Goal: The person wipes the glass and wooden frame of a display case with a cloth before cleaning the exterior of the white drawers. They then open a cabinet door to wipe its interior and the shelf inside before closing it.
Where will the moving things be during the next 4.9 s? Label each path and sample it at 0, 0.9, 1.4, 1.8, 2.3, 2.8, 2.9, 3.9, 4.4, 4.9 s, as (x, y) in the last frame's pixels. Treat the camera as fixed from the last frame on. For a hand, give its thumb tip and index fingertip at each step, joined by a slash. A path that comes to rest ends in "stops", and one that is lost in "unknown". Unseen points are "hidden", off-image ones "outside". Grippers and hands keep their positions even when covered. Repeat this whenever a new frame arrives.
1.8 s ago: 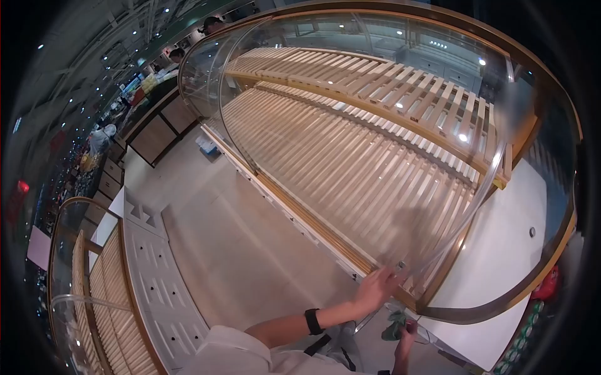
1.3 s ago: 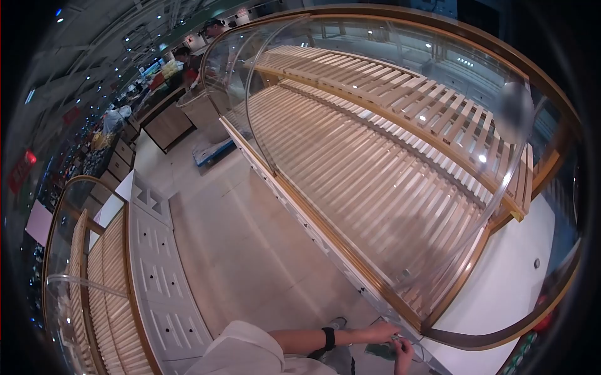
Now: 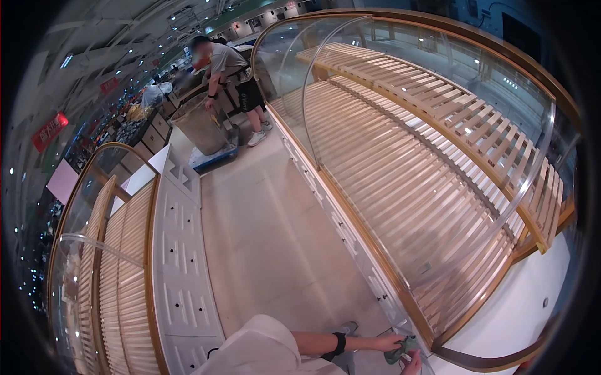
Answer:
green cleaning cloth: (400, 352) (392, 355) (420, 337) (435, 333) (437, 329) stops
left hand: (400, 349)/(405, 342) (393, 358)/(407, 346) (425, 340)/(426, 328) (442, 336)/(445, 332) (445, 335)/(443, 333) (436, 339)/(439, 333) (440, 338)/(442, 333) stops
right hand: (415, 354)/(412, 349) (411, 351)/(409, 350) (414, 373)/(410, 372) outside outside outside outside outside outside outside

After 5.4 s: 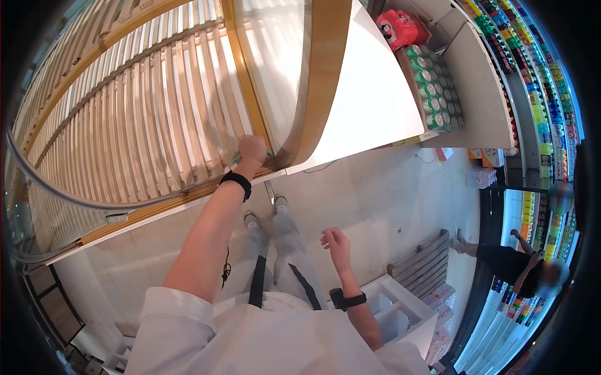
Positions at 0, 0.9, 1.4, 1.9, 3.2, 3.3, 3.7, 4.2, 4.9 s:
green cleaning cloth: (244, 156) (258, 173) (292, 234) (272, 234) (247, 208) (254, 207) (262, 215) (248, 199) (251, 166)
left hand: (266, 150)/(260, 148) (265, 177)/(257, 168) (298, 246)/(296, 231) (252, 232)/(253, 225) (241, 205)/(238, 193) (251, 210)/(252, 196) (261, 222)/(262, 212) (238, 206)/(237, 192) (251, 185)/(252, 173)
right hand: (328, 231)/(323, 233) (323, 240)/(320, 240) (295, 222)/(296, 213) (295, 232)/(301, 225) (267, 217)/(258, 209) (264, 221)/(255, 213) (272, 228)/(261, 220) (256, 215)/(259, 210) (254, 183)/(259, 169)

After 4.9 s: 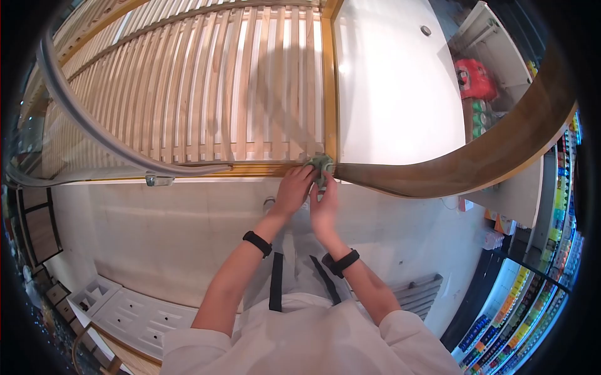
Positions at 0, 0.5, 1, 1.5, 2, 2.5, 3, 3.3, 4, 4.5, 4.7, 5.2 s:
green cleaning cloth: (319, 166) (328, 162) (327, 165) (318, 165) (279, 164) (320, 163) (266, 166) (244, 167) (282, 236) (329, 243) (332, 246) (326, 245)
curved glass sliding door: (39, 122) (39, 122) (39, 122) (39, 122) (39, 122) (39, 122) (39, 122) (39, 122) (39, 122) (16, 161) (18, 145) (66, 121)
left hand: (310, 185)/(316, 174) (320, 181)/(327, 172) (327, 181)/(332, 170) (312, 185)/(321, 171) (268, 180)/(276, 168) (320, 183)/(329, 169) (258, 184)/(263, 170) (241, 190)/(242, 177) (263, 226)/(256, 212) (167, 189)/(161, 198) (175, 187)/(169, 198) (258, 188)/(248, 194)
right hand: (318, 184)/(327, 172) (326, 181)/(332, 171) (330, 221)/(333, 209) (352, 215)/(351, 207) (346, 225)/(344, 219) (351, 226)/(348, 220) (342, 223)/(338, 218) (338, 227)/(333, 225) (289, 220)/(286, 218) (336, 231)/(332, 233) (338, 233)/(335, 235) (330, 231)/(329, 232)

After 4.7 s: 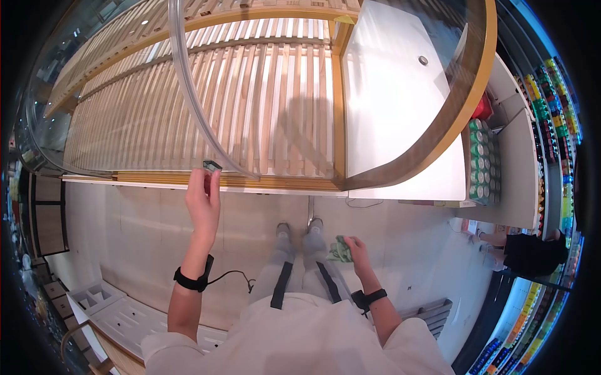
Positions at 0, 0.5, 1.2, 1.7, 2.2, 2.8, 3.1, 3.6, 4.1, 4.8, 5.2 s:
green cleaning cloth: (340, 250) (335, 248) (358, 255) (362, 260) (347, 259) (336, 249) (315, 264) (316, 234) (319, 192) (311, 193) (271, 192)
curved glass sliding door: (101, 98) (164, 94) (252, 71) (275, 64) (67, 137) stops
left hand: (218, 171)/(211, 180) (282, 176)/(275, 179) (358, 182)/(351, 184) (367, 182)/(359, 185) (340, 257)/(358, 249) (337, 267)/(340, 263) (313, 259)/(315, 254) (287, 227)/(288, 224) (299, 209)/(297, 193) (304, 209)/(305, 198) (264, 207)/(265, 197)
right hand: (346, 238)/(342, 241) (338, 234)/(337, 237) (366, 244)/(361, 245) (366, 249)/(366, 249) (338, 264)/(349, 248) (324, 267)/(332, 254) (323, 263)/(324, 257) (347, 234)/(348, 232) (340, 198)/(343, 194) (313, 203)/(322, 199) (271, 201)/(277, 198)

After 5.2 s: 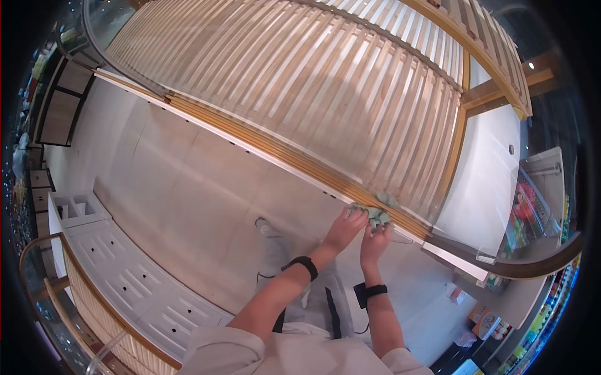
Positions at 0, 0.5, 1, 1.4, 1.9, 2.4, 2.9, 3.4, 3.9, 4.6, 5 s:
green cleaning cloth: (374, 216) (280, 167) (221, 137) (187, 119) (157, 106) (133, 95) (113, 85) (100, 80) (93, 74) (82, 98) (99, 107)
left hand: (359, 227)/(366, 218) (268, 184)/(276, 170) (214, 154)/(221, 140) (181, 134)/(186, 122) (152, 118)/(156, 108) (130, 105)/(134, 97) (111, 95)/(114, 87) (97, 87)/(100, 81) (90, 80)/(92, 76) (82, 96)/(82, 96) (92, 108)/(94, 108)
right hand: (370, 225)/(377, 224) (275, 181)/(284, 176) (215, 150)/(221, 139) (180, 131)/(187, 123) (151, 118)/(157, 111) (128, 102)/(132, 98) (108, 93)/(112, 88) (99, 85)/(101, 81) (91, 80)/(93, 77) (85, 94)/(87, 93) (101, 112)/(103, 112)

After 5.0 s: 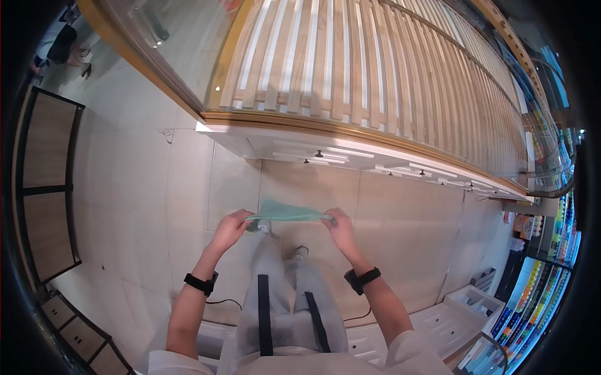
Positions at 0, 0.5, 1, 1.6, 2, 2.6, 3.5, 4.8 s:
green cleaning cloth: (286, 213) (299, 173) (291, 147) (354, 155) (349, 177) (286, 153) (334, 169) (323, 163)
left hand: (253, 222)/(253, 218) (262, 176)/(263, 166) (274, 153)/(277, 147) (354, 167)/(360, 159) (342, 187)/(349, 183) (285, 164)/(292, 155) (324, 172)/(329, 169) (320, 177)/(329, 171)
right hand: (321, 220)/(326, 217) (333, 179)/(333, 178) (288, 160)/(285, 150) (357, 163)/(365, 157) (348, 183)/(357, 180) (287, 167)/(289, 159) (337, 172)/(344, 166) (323, 171)/(323, 167)

